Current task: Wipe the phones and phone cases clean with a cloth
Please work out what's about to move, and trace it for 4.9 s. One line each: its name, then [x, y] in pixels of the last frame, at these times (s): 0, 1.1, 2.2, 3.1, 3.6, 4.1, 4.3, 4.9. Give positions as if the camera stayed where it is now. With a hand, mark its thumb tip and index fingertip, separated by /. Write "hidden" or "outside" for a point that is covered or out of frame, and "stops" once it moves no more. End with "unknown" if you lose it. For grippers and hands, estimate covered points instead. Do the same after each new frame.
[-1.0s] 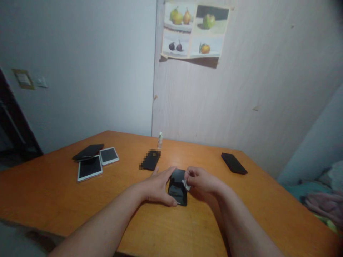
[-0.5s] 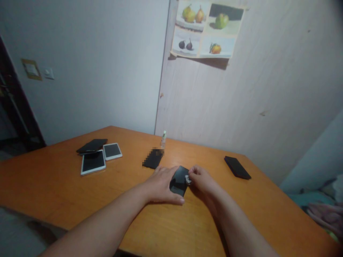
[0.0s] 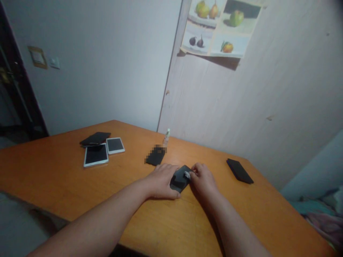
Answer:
small white cloth wipe: [188, 175] [187, 175] [175, 172] [184, 167] [183, 168] [188, 170] [179, 174] [182, 178]
left hand: [178, 197]/[183, 170] [179, 195]/[171, 180] [174, 189]/[172, 167] [175, 191]/[172, 165] [174, 190]/[172, 166] stops
right hand: [192, 173]/[192, 172] [191, 178]/[186, 178] [174, 181]/[170, 174] [182, 173]/[181, 167] [180, 174]/[179, 169] [180, 177]/[179, 172] [181, 180]/[178, 176] [181, 182]/[179, 181]

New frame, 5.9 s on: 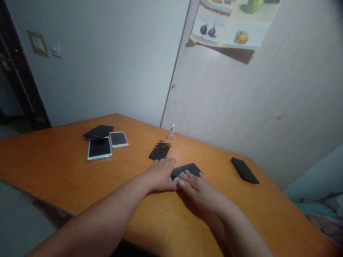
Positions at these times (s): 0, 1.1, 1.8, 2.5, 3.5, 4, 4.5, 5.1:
small white cloth wipe: [180, 177] [180, 170] [177, 175] [180, 167] [178, 169] [180, 167] [184, 167] [186, 167]
left hand: [179, 186]/[177, 166] [179, 184]/[177, 166] [178, 184]/[177, 163] [176, 184]/[177, 163] [179, 187]/[175, 174] stops
right hand: [182, 181]/[178, 180] [175, 179]/[172, 174] [177, 178]/[173, 180] [174, 175]/[171, 174] [180, 176]/[178, 170] [180, 174]/[179, 168] [183, 174]/[183, 168] [185, 173]/[185, 167]

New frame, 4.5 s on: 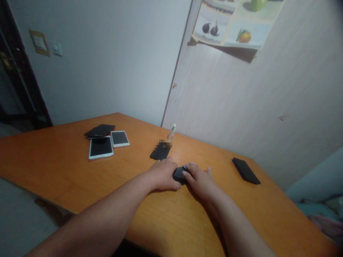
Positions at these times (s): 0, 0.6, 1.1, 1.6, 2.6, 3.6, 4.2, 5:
small white cloth wipe: [185, 167] [187, 167] [187, 165] [189, 167] [192, 166] stops
right hand: [185, 174]/[184, 168] [187, 173]/[186, 167] [186, 172]/[186, 165] [188, 172]/[188, 166] [191, 170]/[191, 167] [192, 170]/[192, 166] [192, 169]/[191, 169] [192, 170]/[190, 171]

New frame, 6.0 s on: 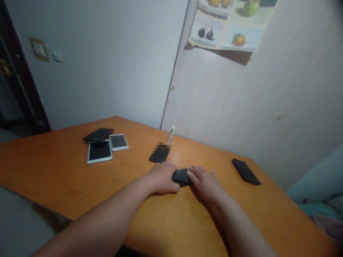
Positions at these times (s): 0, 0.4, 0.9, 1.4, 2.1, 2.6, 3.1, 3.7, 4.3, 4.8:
small white cloth wipe: [189, 170] [192, 171] [188, 171] [187, 171] [185, 170] [184, 170] [184, 171] stops
right hand: [188, 173]/[187, 172] [188, 173]/[188, 177] [186, 174]/[185, 174] [185, 174]/[184, 174] [183, 175]/[183, 171] stops

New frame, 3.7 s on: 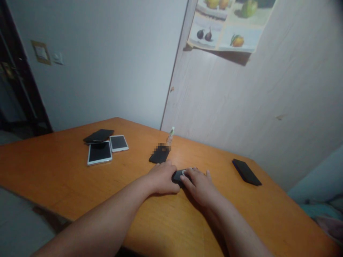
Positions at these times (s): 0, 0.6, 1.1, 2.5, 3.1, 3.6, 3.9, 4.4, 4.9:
small white cloth wipe: [184, 172] [183, 173] [183, 173] [178, 172] [177, 171] [179, 172] [177, 179] [176, 176] [178, 174]
left hand: [178, 188]/[176, 179] [178, 187]/[176, 178] [178, 187]/[175, 178] [178, 187]/[176, 178] [177, 185]/[177, 173] [180, 187]/[178, 172] [180, 189]/[176, 177] stops
right hand: [182, 177]/[183, 178] [181, 177]/[182, 178] [182, 177]/[183, 178] [179, 181]/[177, 174] [177, 177]/[174, 176] [175, 179]/[171, 180] [178, 182]/[175, 185] [180, 180]/[176, 176] [181, 179]/[178, 175]

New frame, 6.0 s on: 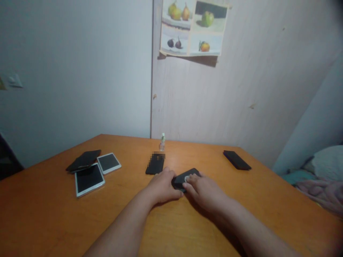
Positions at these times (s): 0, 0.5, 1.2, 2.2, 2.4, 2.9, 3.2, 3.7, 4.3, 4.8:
small white cloth wipe: [188, 178] [183, 184] [194, 176] [184, 182] [196, 173] [189, 173] [191, 170] [187, 169] [178, 176] [192, 175]
right hand: [185, 184]/[185, 185] [183, 187]/[184, 190] [189, 182]/[191, 184] [185, 186]/[186, 187] [193, 177]/[193, 180] [189, 179]/[186, 177] [190, 176]/[187, 174] [187, 176]/[185, 170] [183, 181]/[177, 176] [191, 184]/[189, 178]

